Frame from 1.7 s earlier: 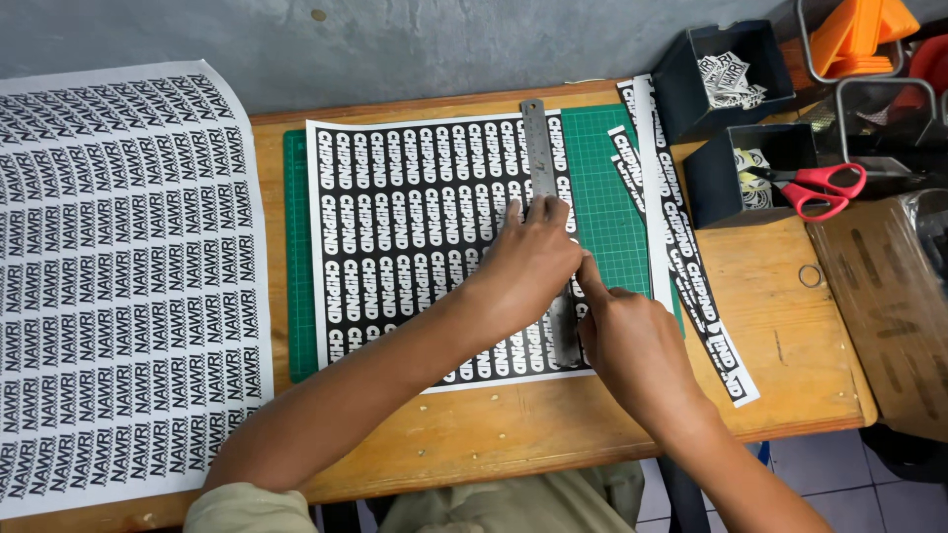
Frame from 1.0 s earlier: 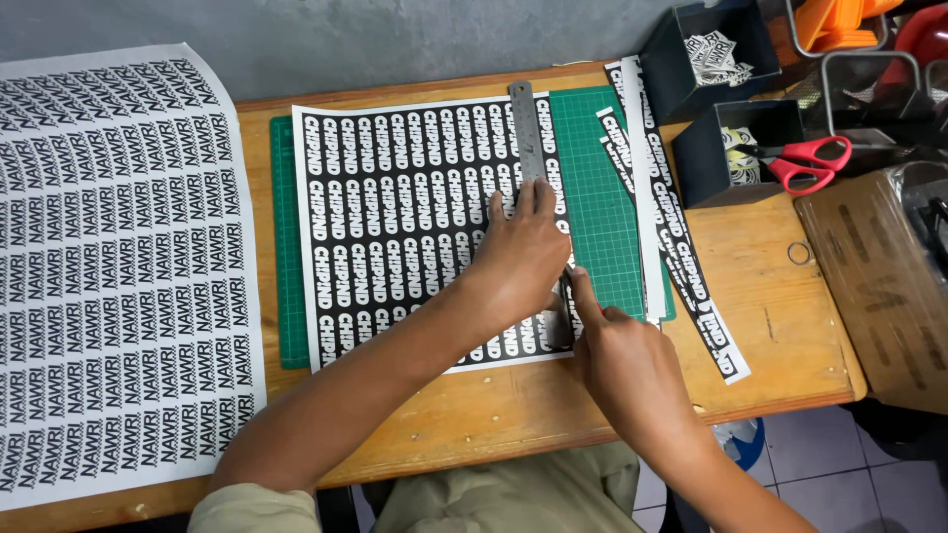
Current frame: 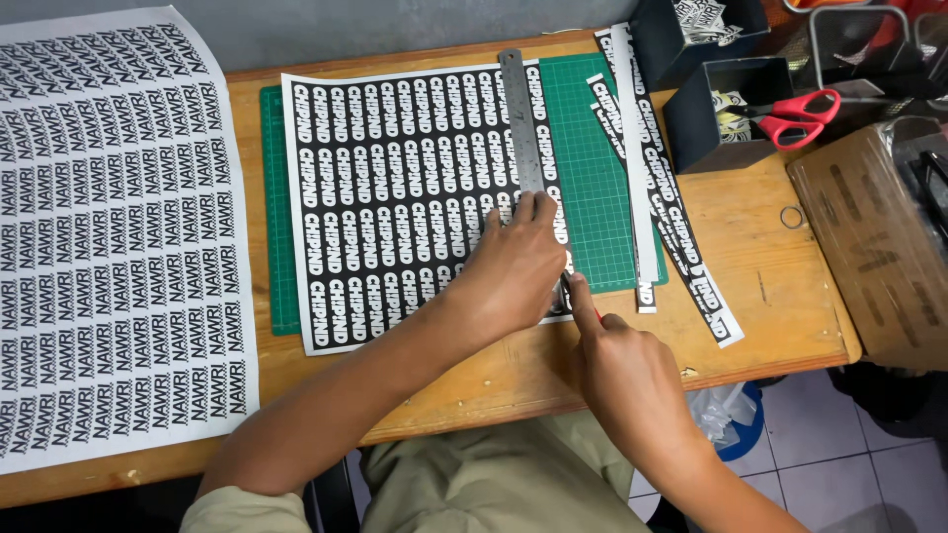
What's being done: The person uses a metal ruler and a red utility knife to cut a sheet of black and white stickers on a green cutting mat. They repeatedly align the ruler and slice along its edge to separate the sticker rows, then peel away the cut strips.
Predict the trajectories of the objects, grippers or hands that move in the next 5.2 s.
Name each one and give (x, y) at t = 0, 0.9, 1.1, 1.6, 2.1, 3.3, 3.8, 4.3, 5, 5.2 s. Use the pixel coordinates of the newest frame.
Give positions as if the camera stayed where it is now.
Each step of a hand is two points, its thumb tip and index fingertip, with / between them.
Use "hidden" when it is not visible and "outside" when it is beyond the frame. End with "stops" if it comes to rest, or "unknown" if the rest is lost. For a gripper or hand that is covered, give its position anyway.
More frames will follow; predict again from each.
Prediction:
red utility knife: (575, 303) (589, 325) (614, 291) (574, 125) (567, 134) (535, 53) (537, 51) (557, 58) (566, 162) (565, 161)
metal ruler: (530, 181) (529, 181) (528, 178) (530, 171) (532, 156) (530, 155) (527, 158) (527, 158) (535, 151) (535, 151)
left hand: (547, 285)/(542, 257) (546, 293)/(542, 260) (549, 295)/(538, 251) (539, 259)/(537, 225) (534, 126)/(526, 97) (543, 132)/(513, 76) (541, 132)/(513, 76) (536, 137)/(514, 66) (517, 229)/(505, 109) (516, 229)/(505, 106)
right hand: (594, 346)/(581, 281) (596, 363)/(584, 299) (613, 322)/(624, 255) (556, 158)/(578, 106) (551, 162)/(572, 107) (530, 75)/(547, 70) (533, 72)/(548, 66) (558, 81)/(568, 80) (562, 182)/(565, 141) (559, 179)/(565, 140)

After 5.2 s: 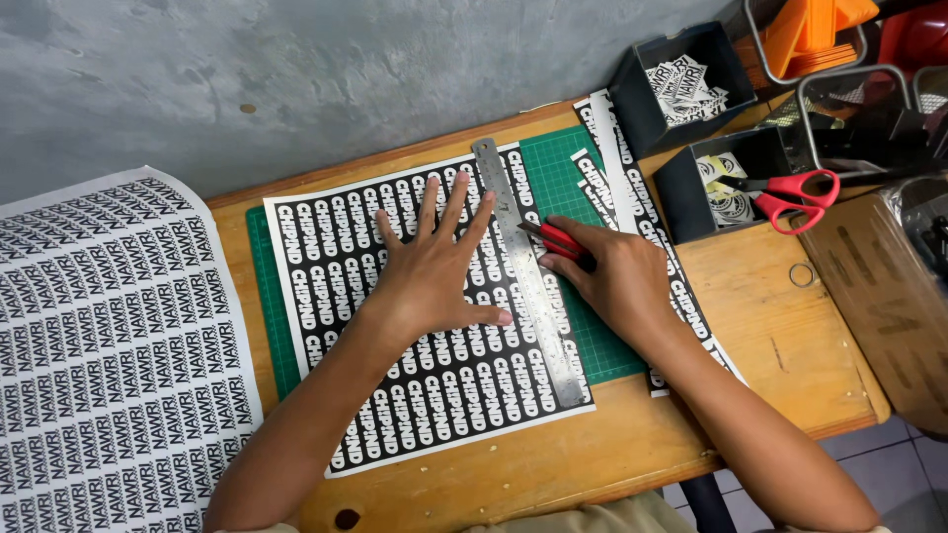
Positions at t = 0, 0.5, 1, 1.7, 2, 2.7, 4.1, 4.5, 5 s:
black and white CHPPND sticker sheet: (422, 303) (422, 303) (426, 311) (420, 299) (413, 286) (417, 284) stops
left hand: (515, 326)/(489, 197) (507, 276)/(461, 143) (501, 272)/(454, 149) (429, 166)/(430, 159) (431, 151)/(428, 149) (545, 348)/(504, 250) (546, 383)/(530, 292) stops

